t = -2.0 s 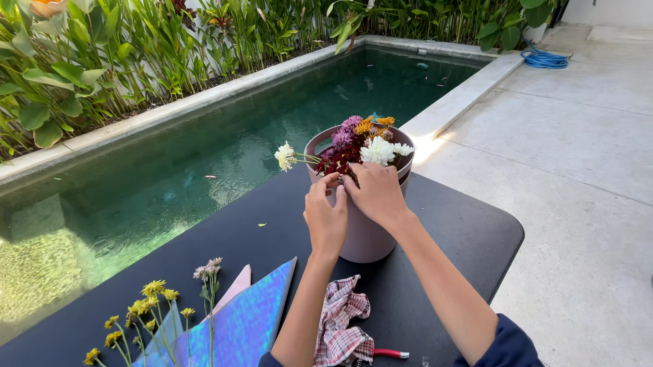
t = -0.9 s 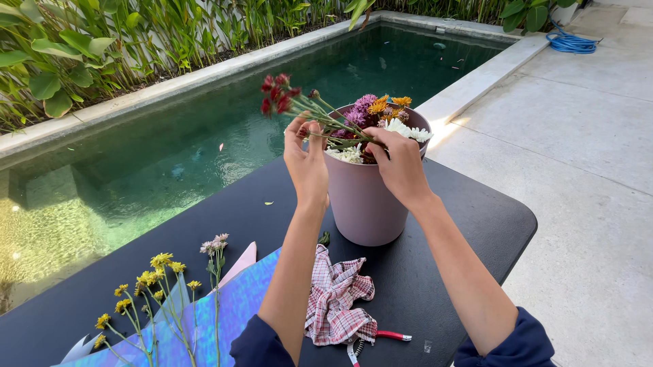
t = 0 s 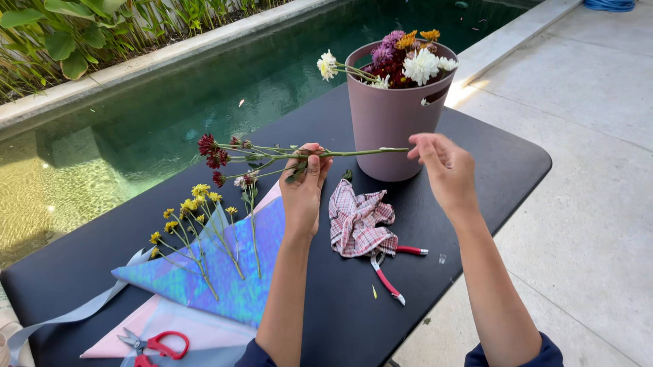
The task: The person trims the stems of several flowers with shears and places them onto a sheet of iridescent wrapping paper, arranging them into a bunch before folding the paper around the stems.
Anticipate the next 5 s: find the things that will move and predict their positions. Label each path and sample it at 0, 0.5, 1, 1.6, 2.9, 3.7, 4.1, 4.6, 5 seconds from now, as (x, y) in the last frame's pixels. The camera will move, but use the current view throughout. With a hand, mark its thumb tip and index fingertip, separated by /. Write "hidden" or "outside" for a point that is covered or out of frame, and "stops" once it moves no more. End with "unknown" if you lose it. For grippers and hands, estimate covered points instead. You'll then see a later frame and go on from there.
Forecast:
dark red flower stem: (281, 155) (382, 235) (464, 270) (450, 263) (428, 259) (346, 246) (296, 249) (306, 250) (372, 252)
red-handled pruning shears: (388, 264) (388, 264) (388, 264) (388, 264) (388, 264) (388, 264) (388, 264) (422, 298) (477, 307)
left hand: (313, 155)/(317, 147) (419, 242)/(413, 235) (512, 288)/(505, 283) (492, 277)/(487, 272) (470, 278)/(467, 272) (378, 249)/(377, 240) (328, 245)/(327, 237) (338, 244)/(337, 238) (409, 258)/(407, 252)
right hand: (422, 140)/(410, 143) (505, 276)/(504, 265) (587, 353)/(594, 347) (554, 337)/(559, 336) (536, 319)/(524, 319) (418, 276)/(413, 274) (373, 289)/(397, 250) (410, 319)/(420, 296) (469, 319)/(466, 316)

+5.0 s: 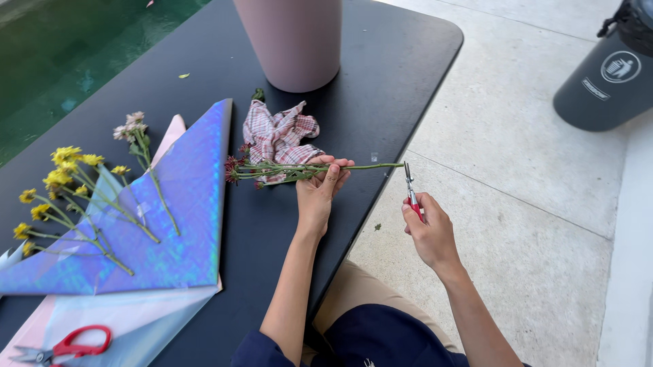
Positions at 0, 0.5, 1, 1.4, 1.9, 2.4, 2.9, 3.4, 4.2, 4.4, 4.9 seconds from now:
dark red flower stem: (296, 169) (322, 163) (326, 165) (323, 164) (180, 210) (157, 223) (155, 216) (150, 193) (187, 151) (187, 155) (178, 159)
red-handled pruning shears: (412, 196) (433, 195) (434, 196) (435, 197) (313, 192) (291, 195) stops
red and white checkered cloth: (279, 138) (279, 138) (279, 138) (279, 138) (279, 138) (279, 138) (267, 136) (256, 215) (257, 228) (254, 238) (256, 242)
left hand: (335, 163)/(334, 159) (364, 161)/(361, 155) (369, 163)/(366, 159) (367, 164)/(364, 160) (229, 184)/(226, 181) (201, 196)/(200, 192) (199, 192)/(198, 188) (226, 194)/(221, 182) (250, 191)/(247, 172) (243, 194)/(244, 179) (237, 193)/(239, 180)
right hand: (406, 207)/(403, 206) (425, 207)/(422, 210) (425, 205)/(423, 217) (426, 204)/(422, 219) (312, 214)/(329, 174) (265, 201)/(285, 167) (274, 139)/(271, 133) (252, 200)/(255, 209) (262, 212)/(268, 229) (257, 221)/(261, 240) (263, 226)/(275, 250)

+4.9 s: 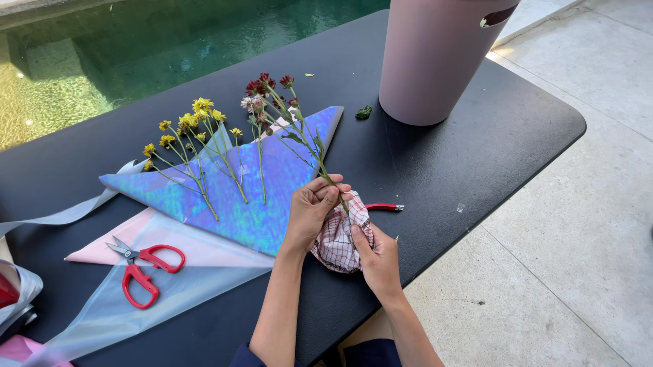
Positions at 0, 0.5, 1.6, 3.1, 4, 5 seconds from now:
dark red flower stem: (304, 140) (300, 143) (329, 147) (335, 143) (259, 142) (235, 123)
red and white checkered cloth: (341, 234) (343, 230) (351, 248) (356, 247) (370, 175) (370, 175)
left hand: (338, 186)/(341, 176) (329, 176)/(328, 170) (344, 182)/(351, 173) (350, 188)/(356, 176) (292, 170)/(293, 161) (238, 174)/(241, 166)
right hand: (352, 223)/(354, 249) (355, 220)/(357, 244) (359, 231)/(355, 247) (360, 240)/(365, 237) (313, 189)/(312, 189) (246, 162)/(250, 162)

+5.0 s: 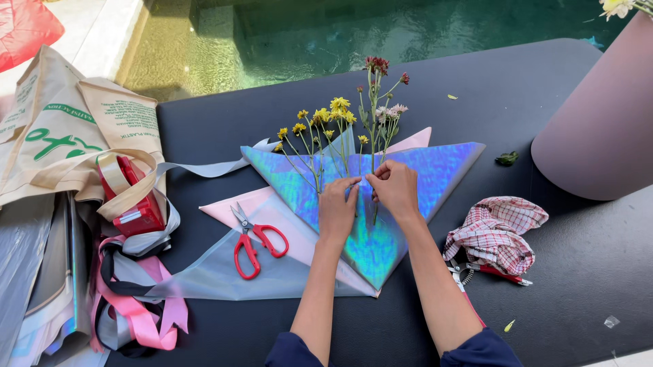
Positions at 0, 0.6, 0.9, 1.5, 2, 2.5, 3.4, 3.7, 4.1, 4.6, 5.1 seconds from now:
dark red flower stem: (373, 138) (369, 155) (368, 157) (366, 158) (363, 151) stops
left hand: (357, 186)/(362, 180) (362, 196)/(362, 188) (366, 195)/(363, 187) (369, 199)/(363, 187) (210, 214)/(213, 209) (133, 228)/(138, 222) (131, 223)/(138, 220) (133, 223)/(141, 220) (115, 227)/(133, 220) (124, 223)/(136, 223) (125, 228)/(131, 227)
right hand: (369, 179)/(373, 180) (368, 186)/(374, 190) (373, 186)/(372, 189) (373, 181)/(374, 185) (253, 215)/(253, 215) (144, 208)/(145, 204) (133, 211)/(136, 211) (134, 210)/(135, 212) (137, 210)/(140, 214) (136, 218)/(136, 218) (128, 221)/(124, 215)

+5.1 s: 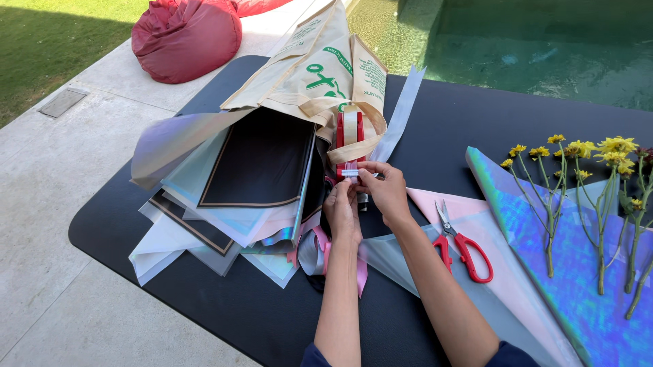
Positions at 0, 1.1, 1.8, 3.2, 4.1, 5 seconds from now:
piece of clear tape: hidden (415, 191) (645, 238) outside outside outside
left hand: (351, 177)/(354, 178) (414, 186)/(412, 188) (641, 244)/(646, 247) (627, 277)/(645, 257) (637, 269)/(644, 253) (612, 274)/(638, 257)
right hand: (357, 172)/(355, 165) (420, 177)/(413, 178) (649, 238)/(645, 222) (644, 266)/outside (650, 233)/outside (645, 234)/outside

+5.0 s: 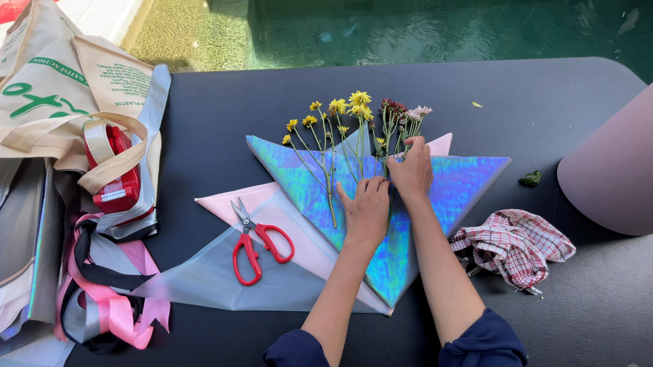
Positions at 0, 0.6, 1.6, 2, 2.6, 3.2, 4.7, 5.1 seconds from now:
left hand: (377, 204)/(386, 185) (383, 198)/(385, 184) (386, 196)/(387, 183) (387, 197)/(387, 184) (386, 196)/(387, 183) (374, 184)/(384, 173) (351, 219)/(354, 205) (130, 211)/(123, 198)
right hand: (392, 164)/(407, 145) (405, 153)/(415, 146) (397, 162)/(410, 145) (397, 164)/(412, 144) (394, 165)/(410, 143) (446, 214)/(453, 193) (359, 207)/(350, 193) (201, 213)/(186, 208)

